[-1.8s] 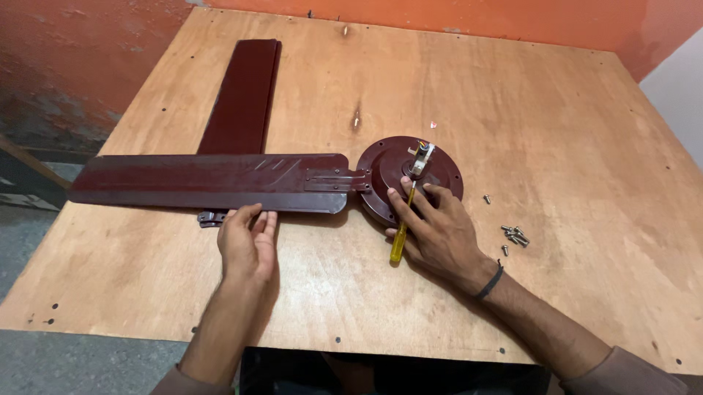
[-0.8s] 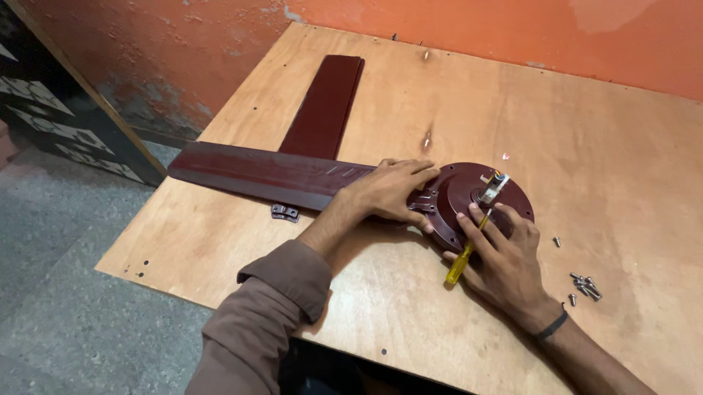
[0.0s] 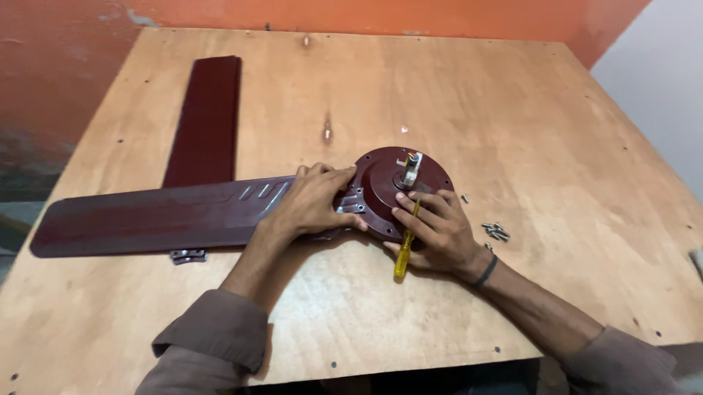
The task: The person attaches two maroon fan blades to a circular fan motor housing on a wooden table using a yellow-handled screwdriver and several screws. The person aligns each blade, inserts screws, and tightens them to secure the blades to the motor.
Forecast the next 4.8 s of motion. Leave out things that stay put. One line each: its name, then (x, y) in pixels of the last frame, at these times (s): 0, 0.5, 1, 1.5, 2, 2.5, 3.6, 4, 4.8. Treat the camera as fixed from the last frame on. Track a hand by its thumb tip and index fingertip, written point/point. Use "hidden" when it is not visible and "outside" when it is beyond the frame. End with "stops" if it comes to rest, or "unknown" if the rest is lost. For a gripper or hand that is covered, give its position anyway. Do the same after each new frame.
maroon fan blade with embossed stripes: (187, 217) (193, 219) (233, 212) (249, 208) (247, 209) (250, 207) (197, 213) (201, 208) (203, 211)
yellow-handled screwdriver: (406, 247) (438, 245) (537, 162) (506, 205) (505, 209) (507, 202) (418, 168) (371, 177) (369, 184)
small metal screw: (465, 199) (473, 208) (479, 216) (485, 223) (487, 224) (492, 222) hidden hidden hidden
left hand: (363, 233)/(351, 167) (374, 235)/(367, 173) (370, 233)/(366, 174) (373, 231)/(364, 172) (374, 232)/(363, 171) (375, 232)/(363, 171) (379, 234)/(361, 165) (380, 235)/(352, 180) (376, 230)/(344, 182)
right hand: (388, 244)/(396, 210) (408, 233)/(413, 211) (520, 160)/(516, 147) (497, 224)/(484, 220) (500, 228)/(482, 221) (497, 225)/(489, 219) (419, 181)/(401, 167) (378, 187)/(360, 179) (381, 191)/(365, 185)

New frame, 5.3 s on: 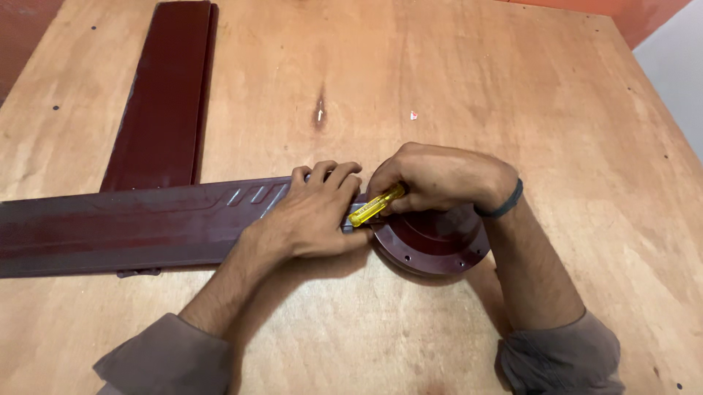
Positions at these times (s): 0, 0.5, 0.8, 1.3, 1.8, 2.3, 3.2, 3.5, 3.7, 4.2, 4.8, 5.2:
maroon fan blade with embossed stripes: (170, 227) (172, 225) (170, 223) (171, 223) (169, 211) (170, 209) (169, 220) stops
yellow-handled screwdriver: (378, 204) (375, 203) (375, 205) (372, 211) (368, 211) (366, 212) (396, 189) (373, 211) (373, 218) (368, 210) (394, 184) (392, 175)
left hand: (366, 234)/(352, 182) (358, 218)/(358, 180) (360, 225)/(360, 192) (354, 229)/(361, 196) (352, 226)/(360, 190) (361, 238)/(360, 191) (352, 231)/(359, 189) (352, 233)/(361, 187) (354, 237)/(364, 183) (352, 231)/(361, 187) (355, 227)/(365, 185) (353, 229)/(371, 182)
right hand: (393, 214)/(374, 204) (388, 211)/(369, 199) (388, 212)/(371, 201) (387, 216)/(373, 206) (381, 213)/(375, 205) (378, 218)/(379, 206) (396, 207)/(387, 181) (391, 225)/(384, 214) (382, 225)/(368, 213) (384, 213)/(377, 202) (401, 198)/(390, 173) (395, 196)/(373, 149)

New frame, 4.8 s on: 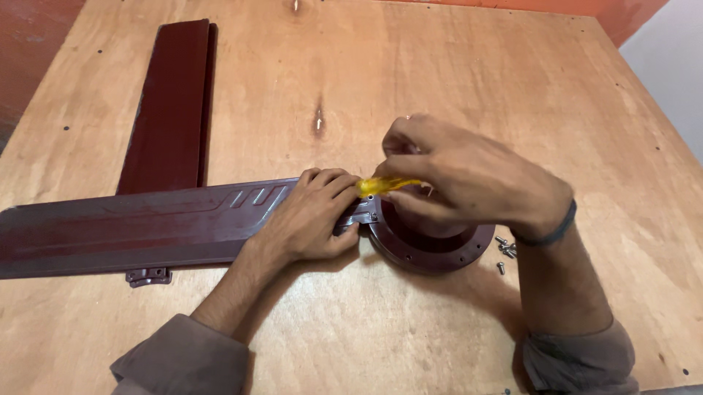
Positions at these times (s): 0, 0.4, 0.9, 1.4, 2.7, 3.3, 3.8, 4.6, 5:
yellow-handled screwdriver: (387, 184) (383, 175) (377, 190) (374, 195) (382, 203) (381, 204) (387, 198) (376, 202) (375, 206)
left hand: (353, 229)/(361, 188) (351, 231)/(367, 185) (351, 232)/(369, 188) (362, 237)/(366, 197) stops
right hand: (394, 197)/(382, 174) (387, 195)/(364, 151) (383, 211)/(355, 173) (378, 212)/(354, 175) (389, 200)/(370, 174) (403, 209)/(368, 181) (379, 193)/(397, 179) (378, 186)/(370, 150) (369, 196)/(352, 170)

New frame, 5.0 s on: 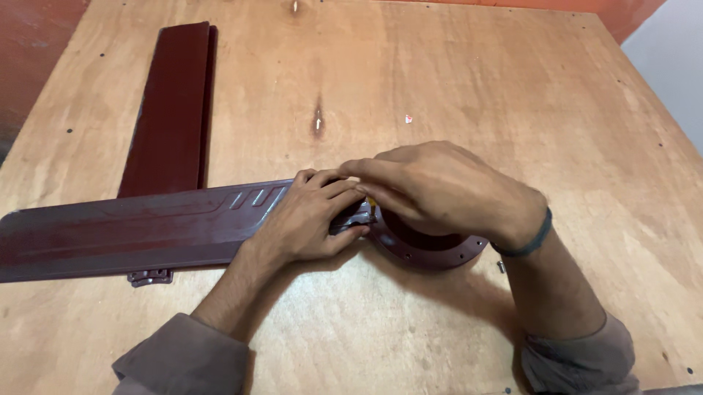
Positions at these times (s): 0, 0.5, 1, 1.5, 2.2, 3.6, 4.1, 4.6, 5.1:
yellow-handled screwdriver: (372, 203) (375, 201) (380, 198) (380, 198) (384, 193) (370, 194) (370, 200) (365, 195) (376, 193)
left hand: (363, 235)/(365, 191) (364, 234)/(362, 192) (362, 234)/(363, 192) (363, 234)/(363, 191) (363, 231)/(364, 189) (362, 234)/(360, 190) (365, 233)/(360, 206) (363, 233)/(359, 204) (364, 234)/(361, 194)
right hand: (366, 193)/(350, 168) (389, 197)/(349, 161) (397, 198)/(358, 171) (387, 198)/(368, 176) (399, 186)/(372, 152) (384, 194)/(362, 173) (380, 197)/(358, 187) (376, 196)/(352, 173) (390, 192)/(374, 171)

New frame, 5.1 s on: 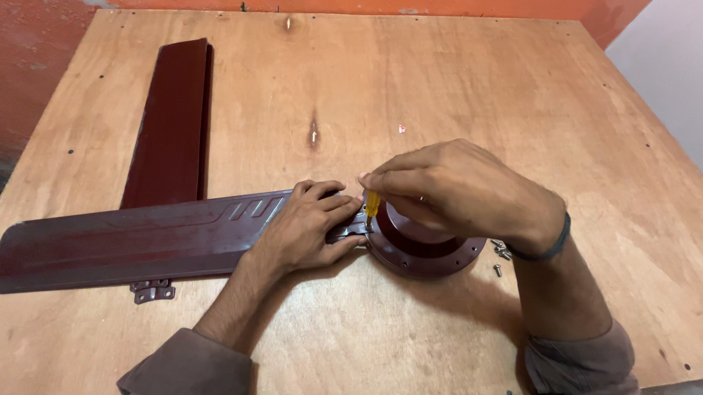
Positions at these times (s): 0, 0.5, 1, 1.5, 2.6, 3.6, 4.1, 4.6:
yellow-handled screwdriver: (372, 204) (372, 210) (372, 205) (374, 205) (380, 208) (369, 208) (368, 199) (366, 222)
right hand: (386, 202)/(369, 183) (379, 206)/(376, 193) (387, 204)/(371, 183) (390, 203)/(377, 183) (376, 197)/(400, 192) (368, 197)/(381, 186) (353, 211)/(378, 190) (353, 220)/(364, 202)

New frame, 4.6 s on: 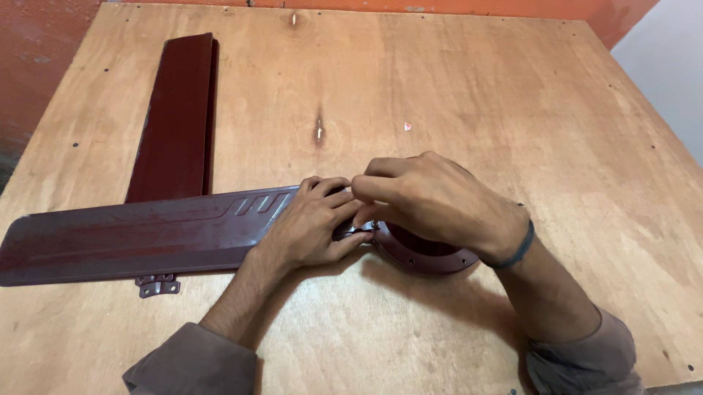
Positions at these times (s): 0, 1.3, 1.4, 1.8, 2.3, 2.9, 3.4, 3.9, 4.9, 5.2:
yellow-handled screwdriver: (375, 219) (382, 191) (384, 187) (375, 208) (379, 208) (376, 213) (377, 209) (376, 206) (377, 210) (377, 202)
left hand: (367, 242)/(365, 213) (369, 232)/(366, 206) (372, 231)/(368, 203) (367, 230)/(364, 208) (365, 225)/(368, 201) (348, 225)/(363, 204) (347, 224)/(365, 200) stops
right hand: (362, 217)/(372, 200) (366, 197)/(386, 175) (370, 197)/(387, 164) (379, 205)/(360, 173) (378, 202)/(372, 184) (385, 216)/(357, 190) (380, 202)/(366, 172) (379, 195)/(367, 175) (382, 205)/(372, 184) (387, 203)/(374, 179)

